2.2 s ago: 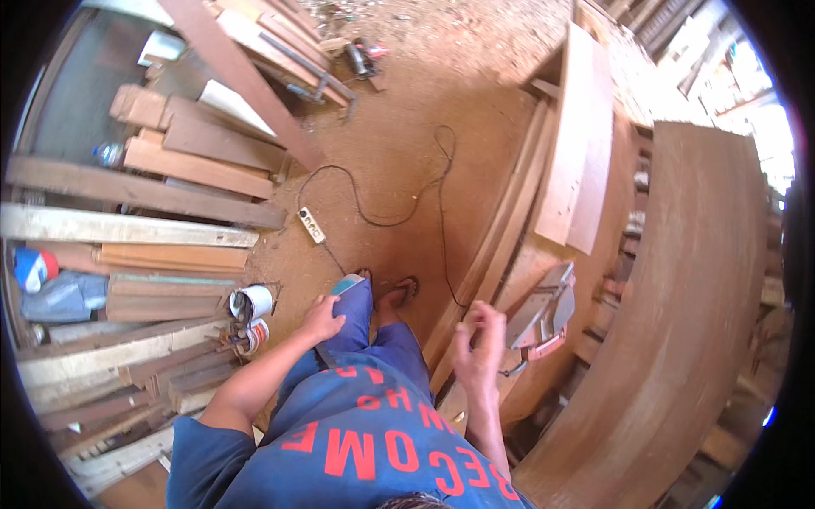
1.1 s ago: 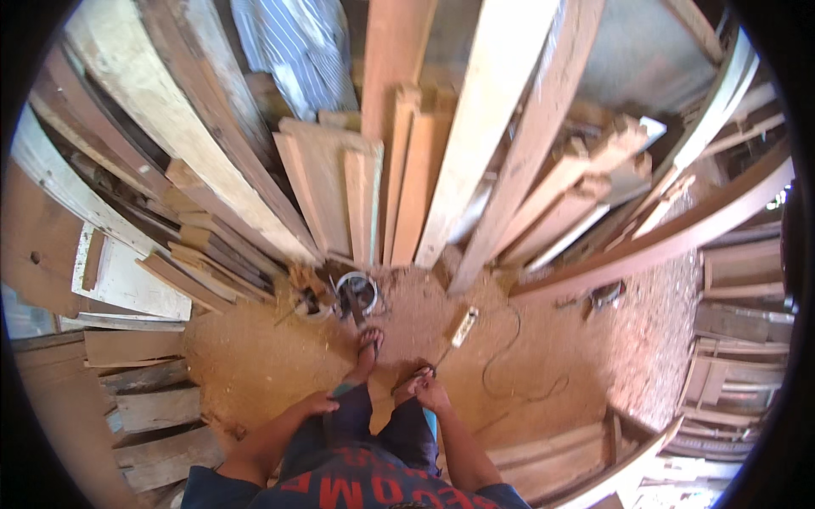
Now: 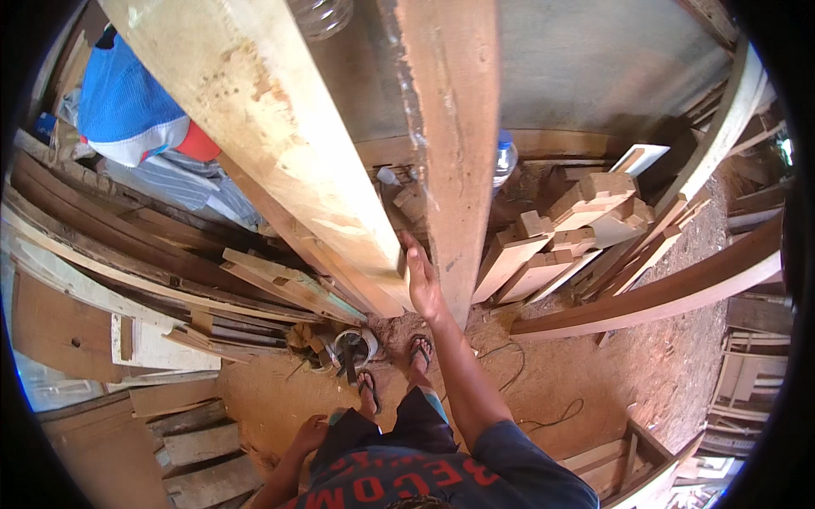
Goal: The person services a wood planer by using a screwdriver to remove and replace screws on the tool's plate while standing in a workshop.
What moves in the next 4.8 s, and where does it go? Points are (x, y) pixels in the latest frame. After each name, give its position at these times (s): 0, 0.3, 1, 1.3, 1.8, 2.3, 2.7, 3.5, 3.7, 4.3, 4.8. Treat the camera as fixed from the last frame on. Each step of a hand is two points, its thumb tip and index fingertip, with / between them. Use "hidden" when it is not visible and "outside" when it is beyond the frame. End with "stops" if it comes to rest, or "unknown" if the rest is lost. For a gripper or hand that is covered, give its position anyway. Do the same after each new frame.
long brown plank with gray paint on its edge: (456, 140) (468, 117) (517, 91) (335, 335) stops
small bottle: hidden hidden (400, 173) (400, 173) (421, 170) (431, 269) (342, 420) (320, 433) (324, 429) stops
long flat brown hand tool: (349, 363) (349, 363) (349, 363) (349, 363) (349, 363) (349, 363) (349, 363) (350, 356) (362, 354) (374, 350) (374, 350)
left hand: (325, 425)/(322, 416) (346, 416)/(342, 404) (338, 420)/(334, 414) (341, 418)/(337, 411) (336, 447)/(333, 441) (354, 415)/(352, 403) (350, 428)/(349, 409) (329, 438)/(326, 432) (331, 436)/(328, 430) (328, 433)/(328, 426) (335, 435)/(332, 429)
right hand: (413, 249)/(405, 235) (401, 244)/(420, 218) (460, 179)/(543, 147) (411, 224)/(420, 198) (411, 190)/(415, 175) (433, 277)/(429, 256) (352, 436)/(343, 424) (362, 376)/(368, 363) (384, 369)/(385, 358) (353, 358)/(353, 353) (352, 355)/(347, 350)

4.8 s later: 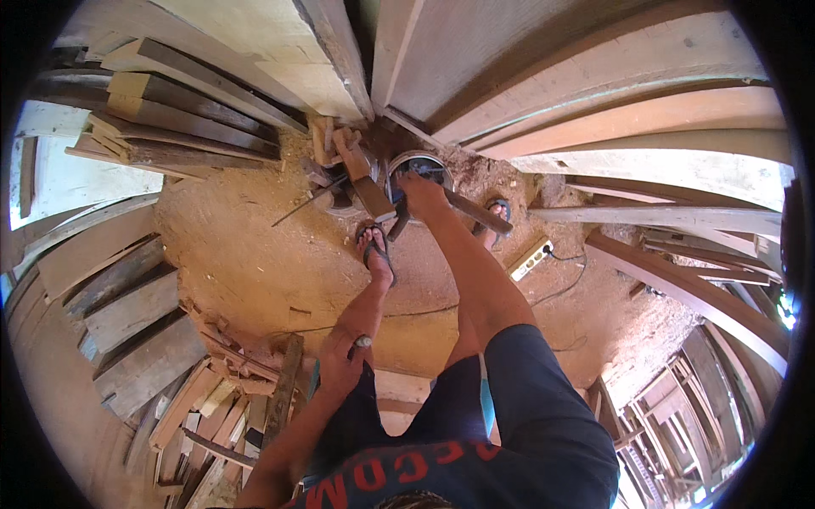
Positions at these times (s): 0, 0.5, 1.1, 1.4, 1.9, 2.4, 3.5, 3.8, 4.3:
blue-handled screwdriver: hidden hidden (480, 473) outside outside (412, 472) (451, 498) outside outside
small bottle: (362, 342) (363, 343) (437, 452) outside outside (422, 481) outside stops
gray planer side cover: hidden hidden hidden hidden (488, 504) (488, 504) (476, 505) (476, 508) outside
left hand: (363, 347)/(360, 336) (363, 345)/(361, 334) (417, 437)/(429, 423) (493, 500)/(512, 494) (513, 484)/(525, 477) (574, 423)/(575, 414) (493, 493)/(494, 479) (491, 493)/(494, 485) (491, 498)/(494, 489)
right hand: (409, 195)/(399, 183) (406, 199)/(399, 183) (467, 473)/(488, 459) outside/(508, 503) outside (420, 473)/(411, 470) (461, 497)/(454, 493) outside outside

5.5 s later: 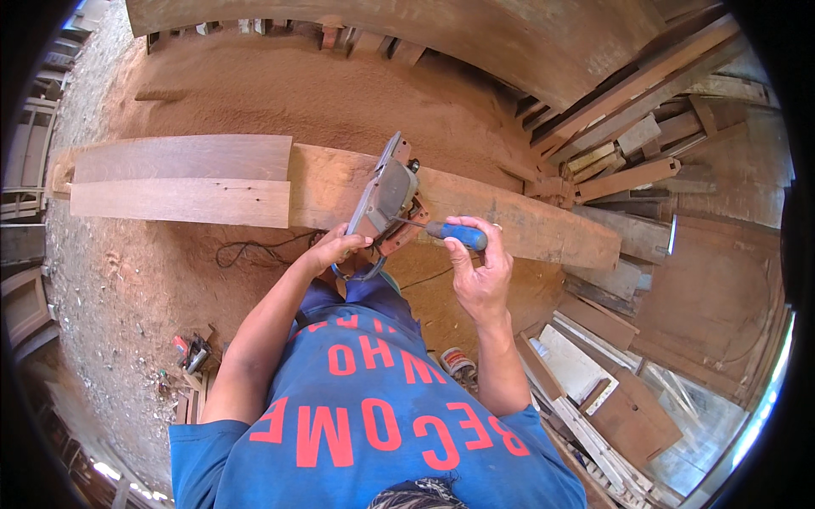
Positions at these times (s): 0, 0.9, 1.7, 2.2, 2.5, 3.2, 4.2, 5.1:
blue-handled screwdriver: (446, 232) (410, 265) (454, 217) (456, 223) (463, 226) (495, 240) (486, 238) (479, 244)
gray planer side cover: (395, 190) (394, 189) (405, 193) (409, 195) (413, 198) (416, 199) (420, 198) (415, 188)
left hand: (370, 240)/(360, 243) (373, 241)/(366, 240) (378, 239)/(368, 235) (385, 242)/(374, 233) (390, 244)/(377, 227) (392, 248)/(371, 229) (393, 249)/(382, 231) (393, 236)/(386, 232)
right hand: (445, 240)/(464, 221) (403, 292)/(415, 266) (467, 227)/(466, 213) (471, 231)/(471, 223) (485, 237)/(483, 226) (446, 239)/(450, 239) (427, 234)/(428, 232) (416, 224)/(423, 220)

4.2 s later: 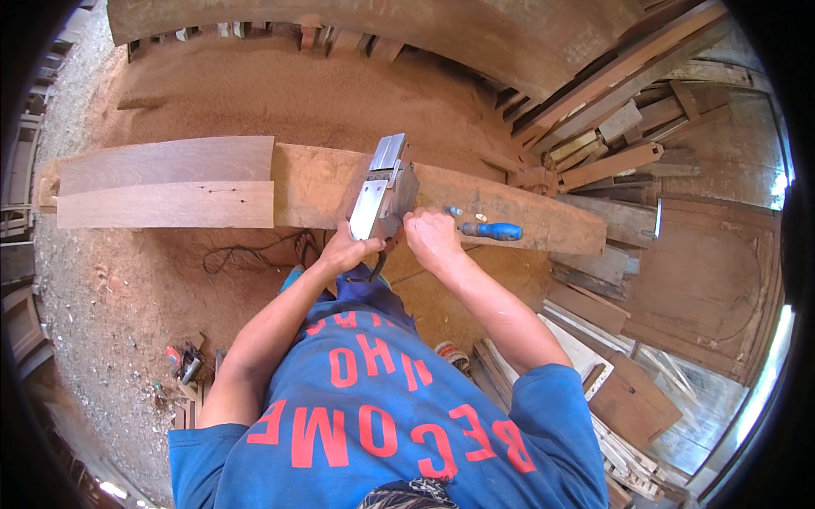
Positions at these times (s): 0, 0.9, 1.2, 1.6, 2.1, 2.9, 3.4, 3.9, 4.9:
blue-handled screwdriver: (474, 229) (467, 235) (460, 246) (457, 261) (452, 267) (448, 264) (430, 292) (428, 273) (476, 168)
right hand: (414, 228)/(415, 225) (403, 218)/(409, 214) (396, 215)/(403, 212) (394, 213)/(402, 214) (395, 218)/(399, 217) (396, 219)/(400, 215) (432, 220)/(424, 228) (421, 288)/(425, 270) (489, 169)/(501, 163)

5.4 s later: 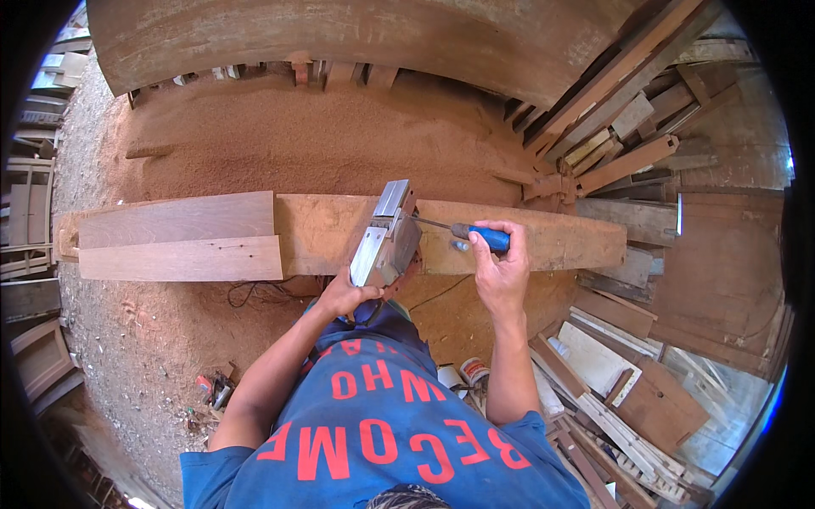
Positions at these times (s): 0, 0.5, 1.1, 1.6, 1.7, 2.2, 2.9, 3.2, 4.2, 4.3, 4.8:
blue-handled screwdriver: (463, 232) (461, 231) (461, 219) (482, 222) (482, 227) (475, 230) (474, 228) (480, 233) (502, 245) stops
left hand: (380, 293)/(376, 274) (380, 292)/(376, 273) (383, 294)/(364, 270) (388, 298)/(354, 270) (389, 298)/(354, 268) (390, 298)/(351, 268) (392, 299)/(354, 273) stops
right hand: (474, 234)/(490, 225) (472, 231)/(486, 225) (476, 223)/(483, 212) (492, 219)/(497, 227) (490, 229)/(496, 237) (485, 245)/(496, 235) (486, 240)/(478, 224) (483, 239)/(485, 231) (452, 231)/(453, 231) (450, 233)/(451, 232) (443, 230)/(444, 229)

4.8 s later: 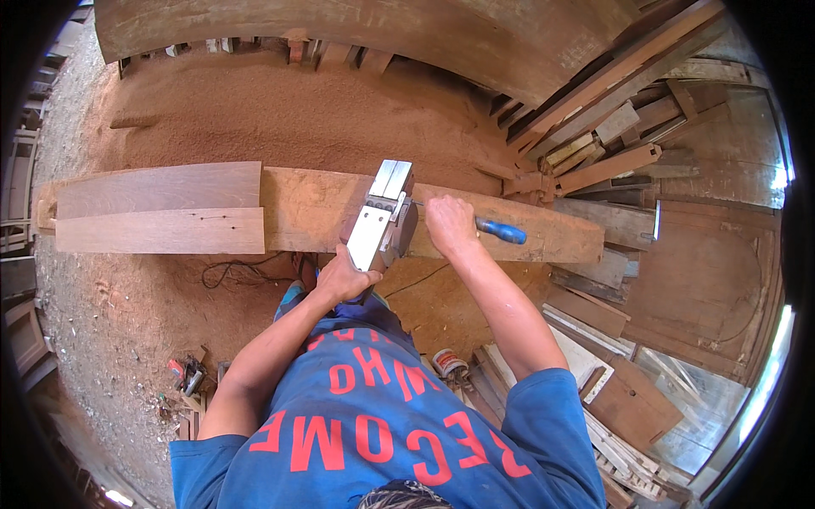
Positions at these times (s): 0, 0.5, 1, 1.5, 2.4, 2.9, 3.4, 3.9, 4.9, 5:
blue-handled screwdriver: (488, 227) (482, 236) (461, 262) (442, 286) (435, 261) (426, 254) (424, 253) (422, 255) hidden hidden
gray planer side cover: (405, 227) (405, 228) (401, 230) (404, 231) (403, 227) (404, 228) (404, 227) (413, 229) (432, 232) (431, 235)
right hand: (433, 211)/(434, 211) (426, 207)/(427, 205) (409, 213)/(422, 212) (397, 220)/(415, 219) (413, 201)/(415, 204) (413, 199)/(415, 204) (412, 199)/(414, 204) (414, 202)/(414, 204) (424, 225)/(443, 214) (424, 228)/(445, 216)

